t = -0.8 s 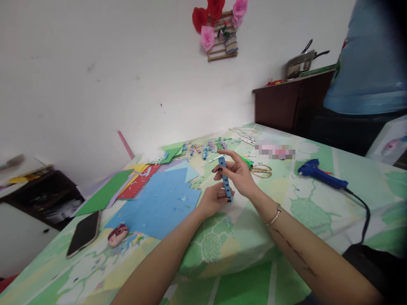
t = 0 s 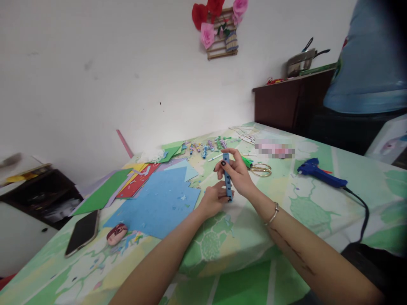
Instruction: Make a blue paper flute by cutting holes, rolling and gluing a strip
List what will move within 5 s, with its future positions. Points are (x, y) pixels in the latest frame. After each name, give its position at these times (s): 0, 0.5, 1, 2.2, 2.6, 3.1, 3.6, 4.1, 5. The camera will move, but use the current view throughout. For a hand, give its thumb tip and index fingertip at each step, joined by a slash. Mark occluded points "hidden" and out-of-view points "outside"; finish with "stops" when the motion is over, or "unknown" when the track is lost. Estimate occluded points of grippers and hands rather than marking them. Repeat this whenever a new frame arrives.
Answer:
blue paper tube with holes: (228, 177) (228, 177) (225, 175) (227, 176) (225, 178) (224, 178) (223, 173) (223, 173) (218, 185)
right hand: (224, 161)/(224, 154) (225, 160)/(221, 163) (221, 165)/(218, 161) (221, 167)/(220, 163) (219, 168)/(218, 163) (217, 170)/(217, 165) (217, 168)/(220, 164) (226, 171)/(228, 167) (229, 183)/(225, 183)

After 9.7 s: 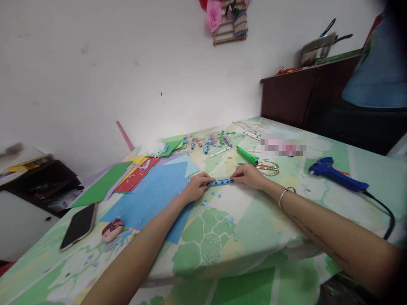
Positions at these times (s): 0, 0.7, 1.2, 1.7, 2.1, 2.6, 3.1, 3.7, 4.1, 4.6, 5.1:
blue paper tube with holes: (220, 182) (224, 181) (222, 181) (223, 181) (220, 167) (232, 175) (231, 176) stops
left hand: (208, 184)/(217, 181) (219, 183)/(220, 182) (220, 184)/(220, 182) (220, 184)/(220, 183) (218, 174)/(218, 172) (236, 183)/(234, 179) stops
right hand: (232, 179)/(229, 179) (232, 180)/(230, 180) (226, 181)/(224, 181) (227, 183)/(225, 181) (235, 167)/(231, 157) (232, 163)/(226, 163) (229, 155)/(224, 153) (225, 153)/(223, 152) (226, 153)/(223, 151) (224, 158)/(221, 154) (223, 167)/(222, 164)

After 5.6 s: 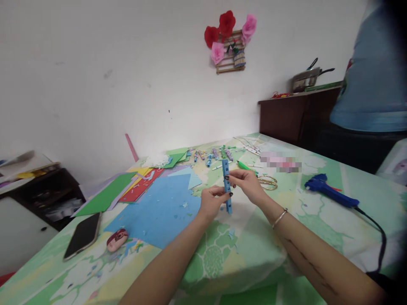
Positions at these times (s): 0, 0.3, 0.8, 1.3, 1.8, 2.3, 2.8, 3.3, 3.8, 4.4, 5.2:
blue paper tube with holes: (227, 186) (227, 186) (226, 185) (226, 186) (227, 187) (229, 188) (230, 189) (213, 181) stops
left hand: (232, 194)/(232, 191) (229, 194)/(231, 191) (227, 193)/(230, 193) (228, 194)/(229, 194) (231, 195)/(230, 197) (235, 196)/(233, 195) (236, 198)/(233, 197) (219, 186)/(218, 185) (218, 185)/(216, 183) stops
right hand: (226, 179)/(227, 179) (227, 178)/(227, 179) (226, 182)/(224, 178) (225, 182)/(225, 180) (229, 175)/(223, 172) (228, 174)/(225, 172) (229, 169)/(224, 169) (221, 197)/(221, 197) (219, 203)/(218, 201) (218, 193)/(217, 196) (214, 195)/(215, 199)

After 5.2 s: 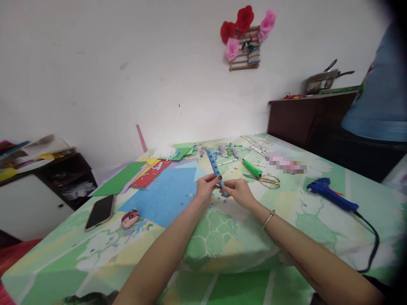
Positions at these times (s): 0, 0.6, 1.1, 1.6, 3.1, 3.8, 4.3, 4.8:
blue paper tube with holes: (217, 173) (214, 174) (215, 174) (228, 192) (230, 201) stops
blue hot glue gun: (331, 194) (331, 194) (331, 194) (331, 194) (331, 194) (331, 194) (332, 192) (322, 180)
left hand: (221, 177)/(221, 176) (218, 177)/(220, 176) (216, 175)/(220, 174) (219, 186)/(222, 180) (236, 195)/(236, 194) (236, 195)/(234, 194) stops
right hand: (220, 187)/(220, 191) (219, 190)/(216, 192) (220, 189)/(217, 190) (234, 197)/(232, 199) (239, 187)/(239, 191) unknown

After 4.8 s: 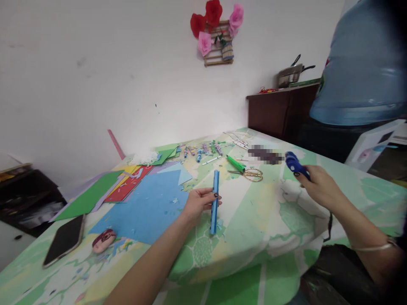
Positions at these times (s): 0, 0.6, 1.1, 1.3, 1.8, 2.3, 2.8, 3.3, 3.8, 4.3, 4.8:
blue hot glue gun: (298, 168) (242, 179) (242, 179) (242, 180) (241, 182) (245, 206) (244, 206) (241, 209) (239, 210) (238, 209) (239, 215)
left hand: (220, 194)/(218, 191) (220, 195)/(217, 189) (220, 195)/(216, 189) (220, 195)/(217, 187) (220, 195)/(218, 186) (219, 198)/(220, 187) (219, 198)/(220, 187) (218, 197)/(218, 186) (217, 196)/(217, 184) stops
right hand: (295, 174)/(296, 176) (238, 188)/(245, 205) (239, 187)/(247, 204) (239, 189)/(246, 205) (238, 190)/(243, 202) (243, 217)/(241, 210) (242, 218)/(241, 216) (239, 218)/(241, 221) (236, 219)/(239, 221) (235, 218)/(240, 223) (236, 223)/(241, 229)

